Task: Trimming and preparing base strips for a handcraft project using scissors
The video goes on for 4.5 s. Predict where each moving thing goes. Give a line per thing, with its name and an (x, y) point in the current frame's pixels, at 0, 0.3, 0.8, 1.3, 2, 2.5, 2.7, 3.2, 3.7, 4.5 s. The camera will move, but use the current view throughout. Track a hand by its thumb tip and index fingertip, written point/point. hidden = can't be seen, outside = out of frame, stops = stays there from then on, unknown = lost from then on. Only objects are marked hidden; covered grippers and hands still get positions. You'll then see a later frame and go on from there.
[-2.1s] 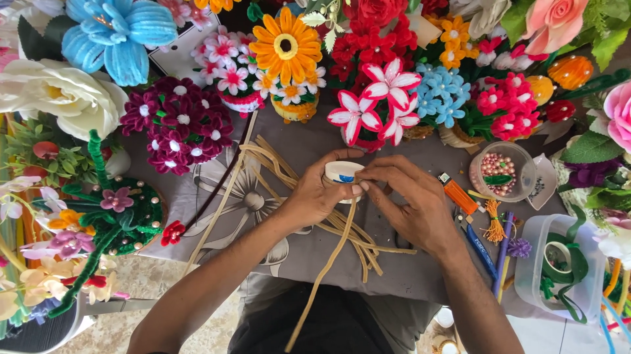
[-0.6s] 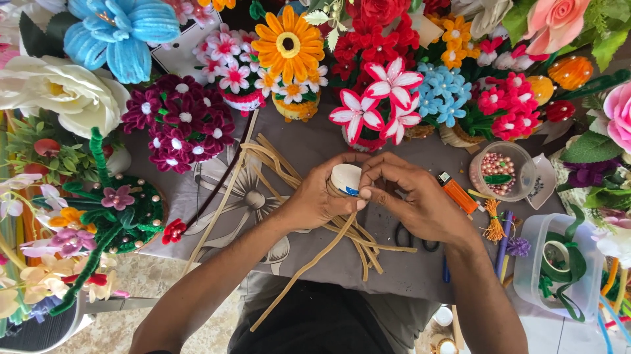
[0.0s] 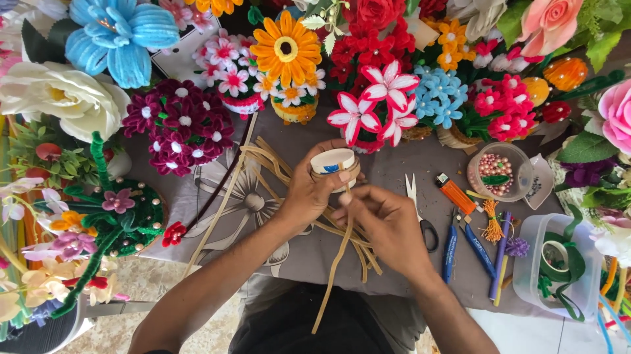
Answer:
small white cup wrapped with tan strips: (334, 167) (334, 170) (349, 180) (362, 201) (356, 188) (357, 188) (356, 189) (358, 187) (383, 182) (380, 182)
tan pipe cleaner strip: (335, 264) (347, 267) (384, 272) (458, 274) (427, 210) (444, 209) (446, 212) (454, 199) (477, 200) (482, 203)
blue-handled cutting pliers: (463, 244) (463, 244) (463, 244) (463, 244) (463, 244) (463, 244) (463, 244) (492, 261) (470, 258) (427, 215)
left hand: (353, 177)/(348, 145) (342, 163)/(346, 144) (340, 164)/(356, 155) (366, 214)/(373, 177) (362, 194)/(367, 172) (364, 192)/(365, 170) (362, 191)/(364, 171) (363, 184)/(362, 172) (390, 184)/(388, 165) (390, 186)/(385, 159)
right hand: (341, 199)/(337, 203) (343, 193)/(337, 200) (358, 198)/(353, 208) (378, 215)/(376, 226) (480, 254)/(489, 246) (439, 262)/(490, 231) (441, 263)/(496, 226) (474, 290)/(524, 243) (477, 275)/(440, 246) (425, 227)/(408, 215)

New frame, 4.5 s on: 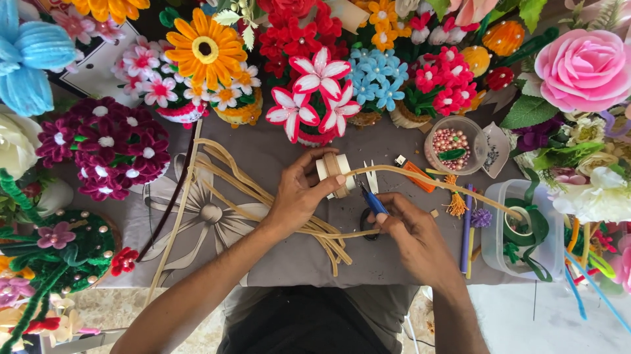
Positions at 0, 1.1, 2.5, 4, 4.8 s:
small white cup wrapped with tan strips: (335, 175) (336, 175) (338, 171) (340, 174) (353, 168)
tan pipe cleaner strip: (436, 183) (415, 163) (424, 156) (394, 162) (407, 214)
left hand: (344, 178)/(337, 151) (347, 179)/(338, 150) (351, 181)/(340, 147) (349, 184)/(343, 148) (356, 156)/(362, 147)
right hand: (382, 215)/(367, 204) (385, 210)/(370, 215) (361, 178)/(359, 176) (386, 162)/(388, 162) (375, 174)/(376, 166)

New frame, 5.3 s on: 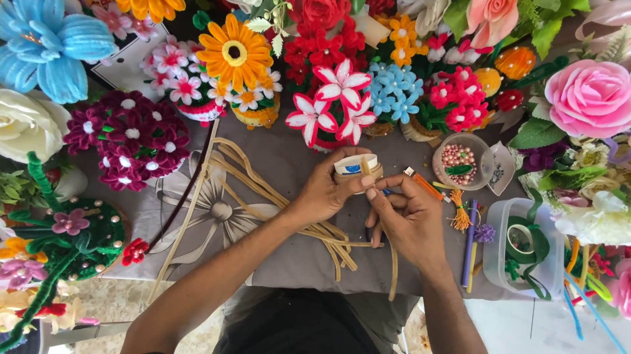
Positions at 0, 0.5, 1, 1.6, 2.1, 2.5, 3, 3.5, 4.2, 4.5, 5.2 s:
tan pipe cleaner strip: (390, 241) (386, 245) (387, 248) (392, 246) (398, 250) (402, 250) (389, 252) (379, 244) (383, 246) (387, 247) (390, 248)
left hand: (375, 178)/(372, 148) (371, 179)/(370, 151) (372, 183)/(370, 153) (373, 186)/(371, 156) (371, 187)/(370, 157) (370, 187)/(370, 159) (371, 187)/(371, 159) (371, 187)/(371, 157) (369, 188)/(371, 161) stops
right hand: (371, 192)/(371, 190) (366, 199)/(365, 194) (364, 202)/(364, 196) (367, 204)/(363, 205) (366, 204)/(362, 206) (366, 203)/(363, 205) (364, 206)/(359, 207) (367, 207)/(361, 207) (364, 204)/(359, 209) stops

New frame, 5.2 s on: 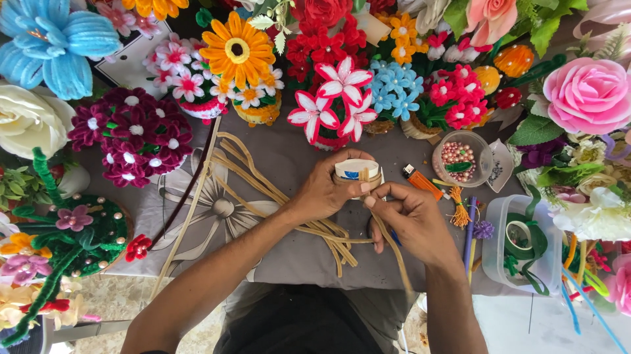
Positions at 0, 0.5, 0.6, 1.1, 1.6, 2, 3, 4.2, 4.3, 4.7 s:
small white cup wrapped with tan strips: (358, 175) (354, 177) (354, 177) (353, 179) (352, 179) (355, 181) (354, 169) (367, 186) stops
tan pipe cleaner strip: (391, 243) (378, 235) (377, 236) (376, 236) (376, 237) (375, 238) (386, 242) (409, 204) stops
left hand: (370, 187)/(372, 160) (369, 186)/(373, 163) (369, 187)/(374, 163) (372, 191)/(377, 167) (369, 190)/(374, 168) (369, 193)/(372, 177) (361, 165)/(366, 148) (371, 187)/(378, 159) (370, 190)/(377, 161) (371, 193)/(374, 161)
right hand: (366, 202)/(362, 209) (372, 177)/(369, 168) (372, 176)/(368, 168) (372, 179)/(366, 170) (369, 177)/(364, 170) (367, 177)/(364, 178) (364, 189)/(363, 193) (381, 196)/(380, 202) (381, 197)/(377, 203) (383, 196)/(375, 197)

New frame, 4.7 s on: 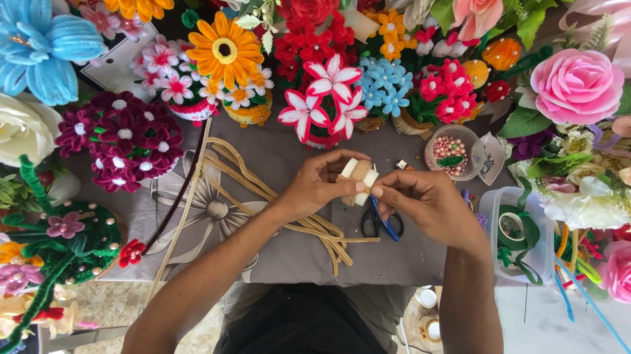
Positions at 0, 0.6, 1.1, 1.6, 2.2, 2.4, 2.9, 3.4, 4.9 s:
small white cup wrapped with tan strips: (357, 181) (355, 176) (349, 166) (351, 166) stops
tan pipe cleaner strip: (399, 197) (405, 184) (402, 167) (404, 166) (405, 168) (405, 168) (406, 168) (406, 168) (411, 175)
blue-handled cutting pliers: (383, 214) (383, 214) (396, 197) (395, 203) (394, 203) (394, 203) (394, 207) (394, 206) (397, 192)
left hand: (365, 190)/(367, 158) (363, 182)/(361, 153) (359, 170)/(353, 143) (359, 171)/(355, 146) (363, 171)/(355, 143) (363, 172)/(355, 144) stops
right hand: (376, 192)/(368, 194) (381, 220)/(398, 187) (393, 219)/(403, 192) (399, 219)/(379, 207) (397, 217)/(375, 205) (396, 214)/(374, 204) (396, 211)/(375, 209) (396, 211)/(374, 211) (387, 199)/(394, 186)

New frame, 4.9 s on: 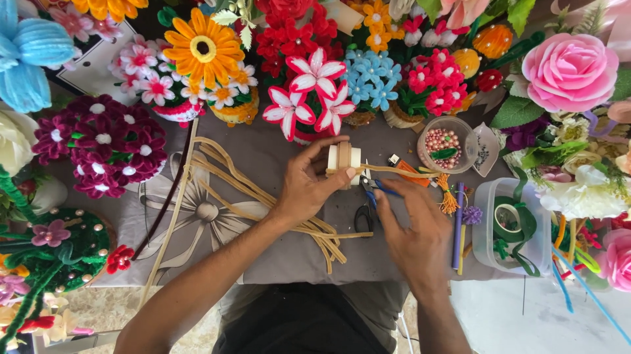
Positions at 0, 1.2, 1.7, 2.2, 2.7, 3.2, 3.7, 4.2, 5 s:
tan pipe cleaner strip: (400, 171) (412, 177) (405, 175) (400, 161) (381, 182) (393, 185) (391, 192) (394, 191) (388, 194)
left hand: (351, 172)/(348, 142) (365, 186)/(356, 141) (359, 176)/(351, 138) (354, 168)/(356, 145) (338, 154)/(355, 146) (355, 188)/(356, 149) stops
right hand: (377, 197)/(384, 183) (370, 180)/(366, 182) (379, 179)/(373, 165) (391, 164)/(395, 150) (373, 188)/(371, 179) (365, 190)/(372, 177) (360, 189)/(368, 179) (358, 189)/(367, 179) (356, 190)/(363, 181)

